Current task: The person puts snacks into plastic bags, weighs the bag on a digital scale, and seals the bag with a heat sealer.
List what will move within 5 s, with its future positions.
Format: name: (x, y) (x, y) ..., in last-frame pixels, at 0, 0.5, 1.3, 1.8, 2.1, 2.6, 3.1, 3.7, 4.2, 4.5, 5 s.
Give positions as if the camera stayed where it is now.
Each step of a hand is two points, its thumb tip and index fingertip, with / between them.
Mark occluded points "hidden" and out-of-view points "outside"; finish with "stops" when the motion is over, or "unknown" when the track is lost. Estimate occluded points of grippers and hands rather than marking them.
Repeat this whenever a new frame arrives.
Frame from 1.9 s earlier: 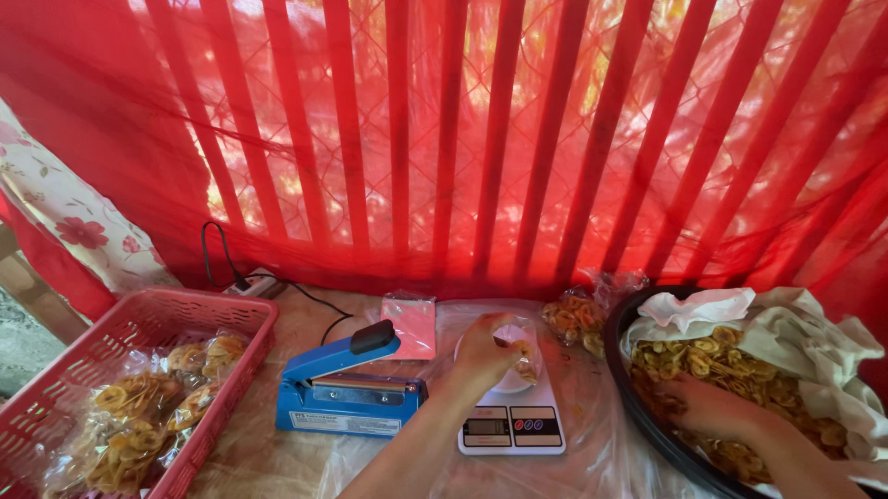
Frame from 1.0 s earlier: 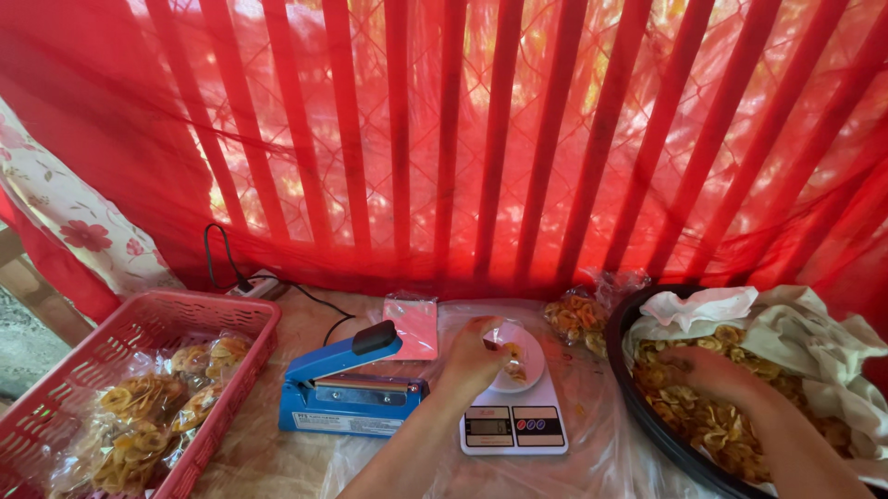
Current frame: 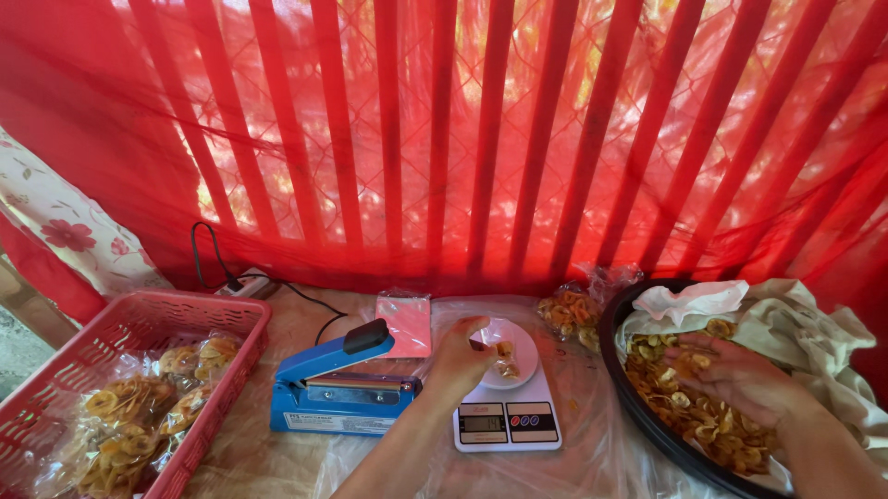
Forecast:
small clear plastic bag of banana chips: (499, 353) (498, 353) (502, 356) (502, 355) (502, 355) (506, 360) (511, 365) (517, 358) (508, 351) stops
handful of banana chips: hidden hidden hidden hidden hidden (664, 368) (660, 332) (522, 333) hidden hidden hidden
left hand: (491, 351)/(486, 319) (490, 351)/(483, 317) (493, 352)/(490, 320) (494, 354)/(492, 324) (493, 354)/(487, 323) (505, 359)/(498, 325) (514, 355)/(505, 321) (515, 352)/(507, 316) (504, 343)/(498, 313) (504, 343)/(496, 309) (505, 349)/(492, 315)
right hand: (698, 370)/(678, 340) (740, 365)/(719, 344) (679, 351)/(663, 343) (653, 384)/(646, 375) (664, 382)/(657, 370) (670, 383)/(652, 363) (664, 333)/(650, 314) (532, 338)/(519, 309) (658, 405)/(642, 386) (658, 406)/(636, 373) (674, 359)/(670, 349)

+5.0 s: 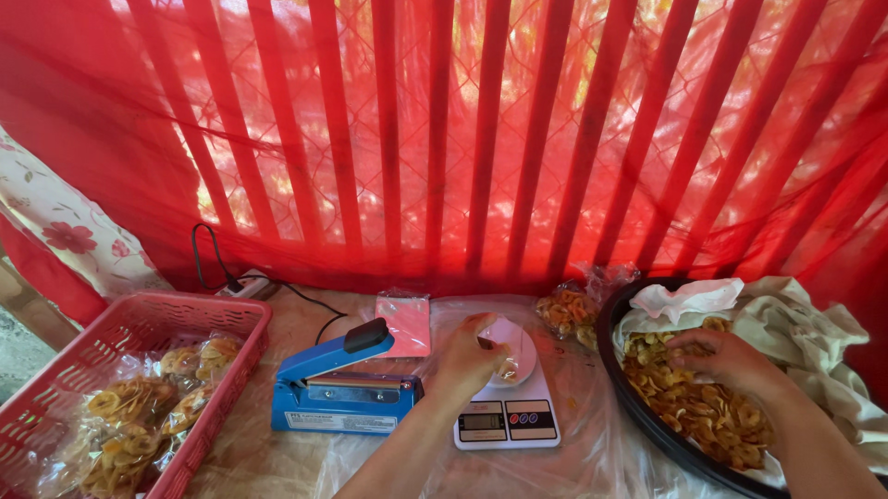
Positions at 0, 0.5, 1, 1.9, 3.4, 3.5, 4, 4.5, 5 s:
small clear plastic bag of banana chips: (506, 356) (518, 363) (516, 360) (517, 358) (503, 354) (508, 350) (508, 336) (498, 347) (496, 348)
handful of banana chips: (680, 356) (553, 309) (511, 329) (511, 346) hidden hidden hidden hidden hidden
left hand: (505, 350)/(492, 316) (517, 353)/(506, 319) (512, 351)/(506, 319) (519, 354)/(510, 321) (487, 334)/(484, 319) (484, 328)/(483, 318) (485, 338)/(490, 313) (477, 380)/(492, 355) (472, 376)/(491, 356)
right hand: (673, 359)/(669, 349) (540, 314)/(537, 293) (513, 319)/(513, 308) (529, 337)/(520, 319) (513, 328)/(529, 338) (519, 340)/(529, 341) (538, 320)/(527, 308) (540, 368)/(521, 355) (576, 372)/(567, 349)

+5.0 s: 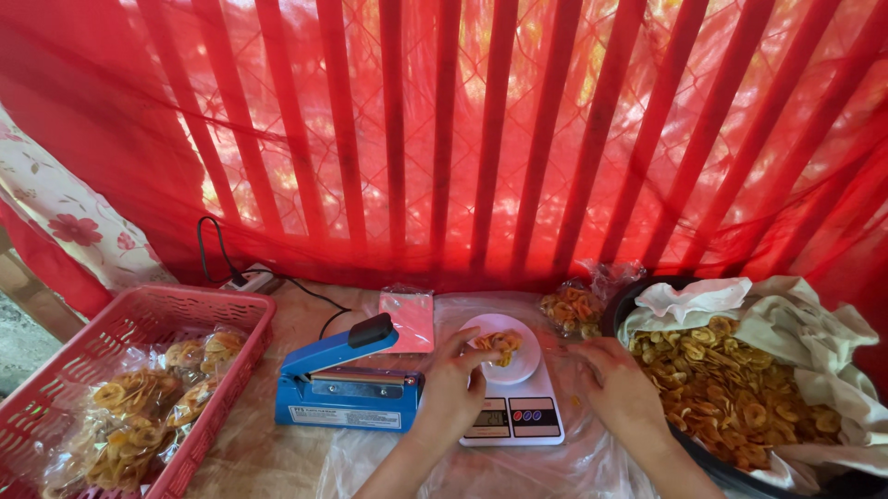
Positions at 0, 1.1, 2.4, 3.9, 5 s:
small clear plastic bag of banana chips: (501, 345) (514, 377) (519, 397) (505, 402) (489, 401)
left hand: (476, 373)/(496, 354) (493, 368)/(487, 355) (502, 375)/(515, 373) (476, 370)/(510, 369) (445, 369)/(455, 367)
right hand: (582, 371)/(573, 347) (542, 365)/(542, 351) (536, 374)/(533, 354) (540, 388)/(535, 379) (513, 375)/(502, 373)

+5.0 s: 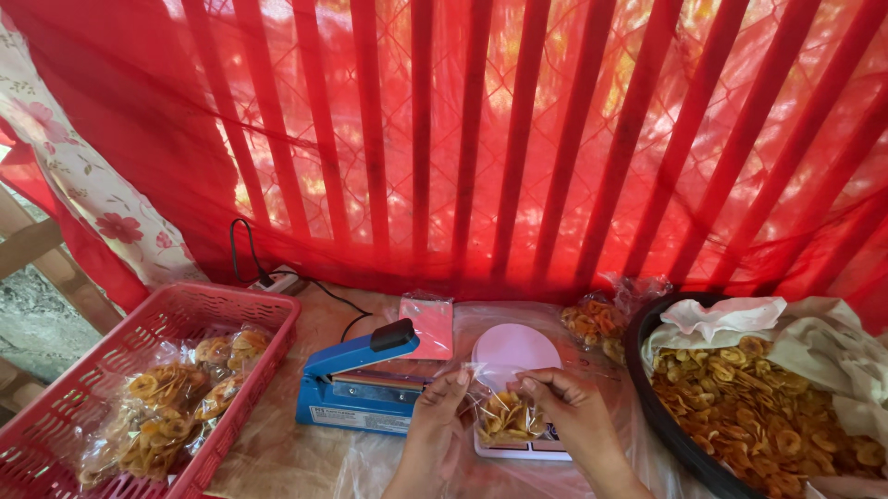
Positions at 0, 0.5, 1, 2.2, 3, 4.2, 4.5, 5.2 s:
small clear plastic bag of banana chips: (505, 409) (516, 403) (502, 408) (518, 413) (508, 420) (422, 363) (382, 373) (387, 369)
left hand: (462, 375)/(472, 373) (500, 446)/(499, 405) (461, 384)/(473, 383) (485, 416)/(486, 415) (475, 387)/(494, 389) (379, 404)/(396, 400) (357, 409)/(365, 395) (370, 399)/(372, 385)
right hand: (530, 384)/(519, 382) (542, 376)/(530, 372) (547, 380)/(525, 382) (548, 385)/(534, 380) (540, 390)/(524, 386) (436, 337)/(428, 329) (396, 394)/(371, 378) (410, 402)/(382, 392)

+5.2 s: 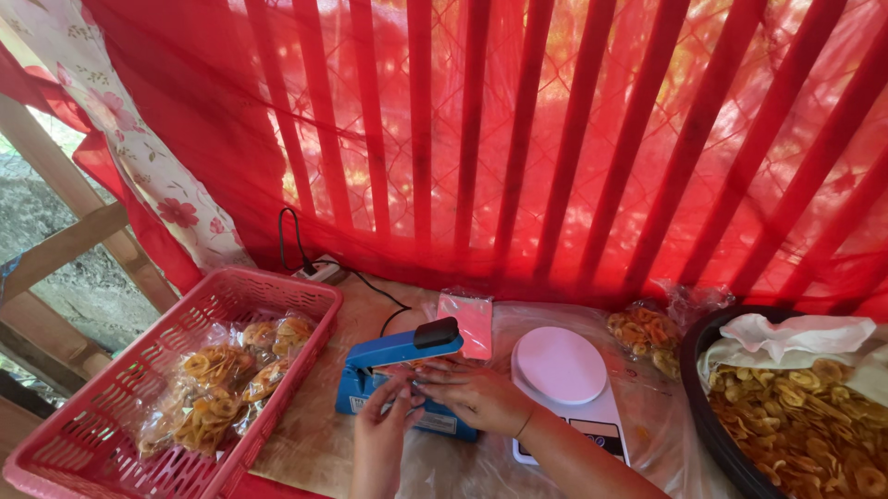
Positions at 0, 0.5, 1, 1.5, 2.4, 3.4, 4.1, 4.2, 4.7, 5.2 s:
right hand: (446, 399)/(418, 386) (452, 402)/(438, 389) (460, 409)/(444, 396) (443, 358)/(428, 328) (459, 382)/(446, 361) (465, 377)/(448, 361) (454, 372)/(444, 352) (449, 365)/(440, 345) (429, 354)/(417, 334) (447, 375)/(430, 353)

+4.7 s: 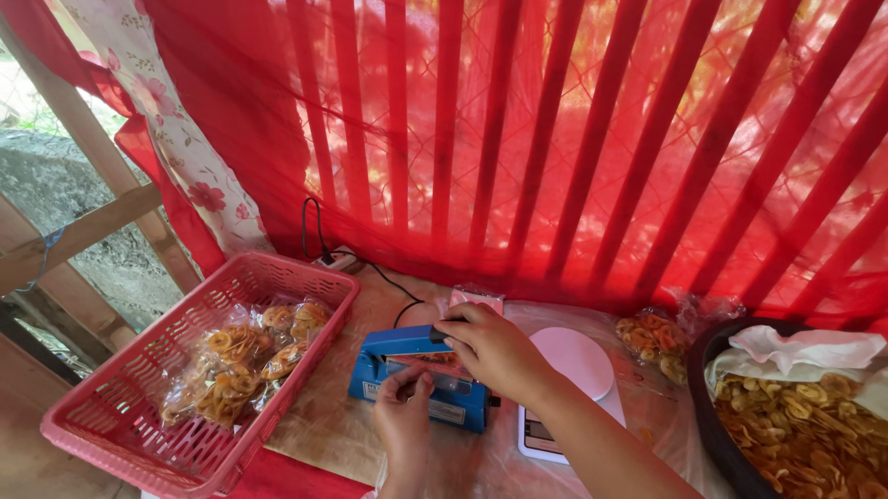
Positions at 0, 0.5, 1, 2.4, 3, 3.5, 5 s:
small clear plastic bag of banana chips: (431, 360) (427, 345) (427, 345) (429, 344) (431, 343) (428, 344) (526, 415)
left hand: (426, 375)/(419, 368) (424, 374)/(410, 371) (426, 372)/(413, 369) (416, 380)/(402, 379) (424, 373)/(431, 386) (428, 377)/(433, 388) (503, 372)/(506, 378)
right hand: (449, 343)/(438, 324) (464, 366)/(449, 343) (466, 364)/(451, 344) (462, 377)/(452, 356) (466, 376)/(456, 357) (465, 379)/(453, 359) (563, 396)/(546, 391)

